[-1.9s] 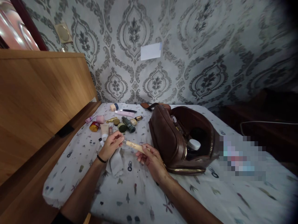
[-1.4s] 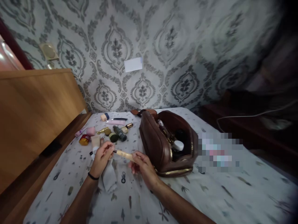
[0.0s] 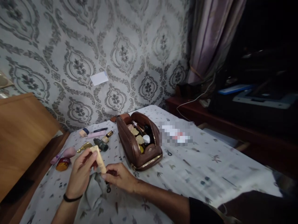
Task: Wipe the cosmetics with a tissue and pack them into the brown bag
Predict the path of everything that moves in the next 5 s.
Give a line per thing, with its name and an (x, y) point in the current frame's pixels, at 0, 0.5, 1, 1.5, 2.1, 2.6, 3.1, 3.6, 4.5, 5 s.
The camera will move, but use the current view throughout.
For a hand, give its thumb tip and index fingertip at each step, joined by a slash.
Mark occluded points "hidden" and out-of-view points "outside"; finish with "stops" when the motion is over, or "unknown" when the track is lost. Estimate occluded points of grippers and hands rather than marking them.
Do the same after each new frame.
beige cosmetic tube with clear cap: (99, 161) (109, 135) (140, 125) (143, 123) (149, 131) (148, 131) (148, 135) (147, 133) (149, 131) (149, 131)
left hand: (98, 152)/(99, 151) (103, 124)/(98, 127) (136, 116)/(133, 114) (139, 114)/(139, 111) (147, 127)/(147, 130) (145, 127)/(147, 129) (144, 129)/(146, 129) (148, 125)/(145, 129) (136, 123)/(138, 127) (108, 160)/(107, 169)
right hand: (101, 175)/(104, 181) (146, 135)/(144, 139) (156, 133)/(158, 137) (157, 132)/(158, 138) (157, 134)/(157, 137) (157, 134)/(154, 135) (159, 135)/(153, 133) (161, 139)/(154, 135) (159, 153)/(154, 156) (123, 182)/(129, 192)

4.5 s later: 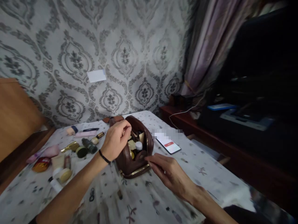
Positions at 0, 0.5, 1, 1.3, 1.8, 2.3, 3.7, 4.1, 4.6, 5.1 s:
left hand: (130, 128)/(131, 132) (95, 165)/(92, 175) (83, 169)/(81, 177) (83, 171)/(84, 175) (84, 172)/(85, 175) (84, 172)/(85, 175) (93, 151)/(95, 145) (94, 152)/(94, 148) (90, 152)/(92, 148) (90, 158)/(92, 155)
right hand: (151, 162)/(144, 164) (108, 191)/(114, 203) (78, 168)/(81, 170) (79, 172)/(81, 174) (80, 172)/(80, 175) (81, 172)/(81, 174) (89, 163)/(89, 159) (90, 163)/(89, 159) (92, 162)/(90, 159) (93, 159)/(91, 160)

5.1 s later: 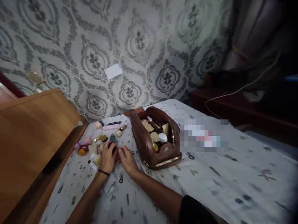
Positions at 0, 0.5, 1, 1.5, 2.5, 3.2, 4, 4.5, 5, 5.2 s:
small olive jar with black lid: (103, 138) (103, 138) (103, 138) (103, 138) (103, 138) hidden hidden (106, 137) (105, 144) (107, 145)
left hand: (116, 148)/(118, 146) (105, 151)/(111, 146) (101, 148)/(104, 140) (94, 159)/(96, 155) (95, 154)/(98, 152) (107, 138)/(105, 137) (108, 137)/(106, 135) (107, 141)/(106, 140) (106, 141)/(107, 142) (106, 142)/(108, 142)

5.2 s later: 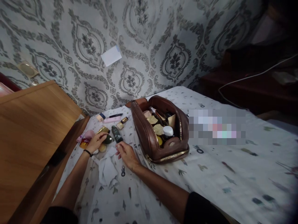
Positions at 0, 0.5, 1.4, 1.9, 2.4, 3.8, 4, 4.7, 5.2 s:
small olive jar with black lid: (108, 139) (109, 141) (108, 140) (114, 147) (112, 144) (116, 157) (115, 160) (106, 158) (115, 158)
white tissue: (108, 170) (108, 170) (108, 170) (104, 170) (108, 162) (108, 163) (108, 165) (105, 174) (108, 170)
left hand: (107, 136)/(109, 135) (107, 136)/(110, 137) (108, 137)/(109, 131) (109, 165)/(109, 152) (106, 155)/(108, 147) (110, 157)/(116, 153) (111, 165)/(116, 159) (109, 170)/(113, 167) (111, 164)/(114, 159)
right hand: (117, 146)/(115, 148) (117, 147)/(115, 148) (114, 145)/(115, 142) (116, 146)/(119, 144) (112, 153)/(118, 147) (113, 164)/(109, 158) (113, 166)/(108, 159) (107, 168)/(110, 157) (110, 166)/(109, 156)

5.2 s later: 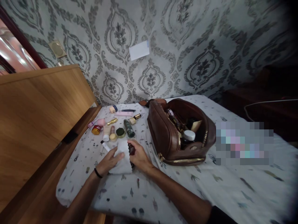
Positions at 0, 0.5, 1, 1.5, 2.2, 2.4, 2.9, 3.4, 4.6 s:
small olive jar with black lid: (130, 149) (128, 143) (125, 146) (143, 112) (174, 119) hidden hidden hidden hidden
white tissue: (121, 158) (118, 152) (124, 151) stops
left hand: (126, 154)/(126, 150) (122, 152)/(119, 144) (129, 149)/(129, 140) (150, 118)/(142, 109) (167, 128)/(168, 124) (164, 132)/(165, 127) (166, 136)/(166, 130) (172, 122)/(171, 120) (164, 134)/(161, 130)
right hand: (123, 155)/(123, 146) (125, 149)/(128, 137) (125, 152)/(127, 137) (123, 160)/(124, 146) (125, 161)/(123, 155) (125, 161)/(123, 156) stops

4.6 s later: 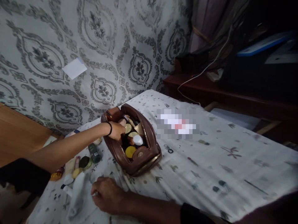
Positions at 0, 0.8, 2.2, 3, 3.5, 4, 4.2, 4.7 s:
left hand: (121, 146)/(120, 141) (128, 147)/(121, 138) (120, 145)/(120, 137) (123, 151)/(120, 145) (123, 151)/(122, 145) (123, 152)/(122, 145) (124, 152)/(124, 145) (123, 152)/(126, 145)

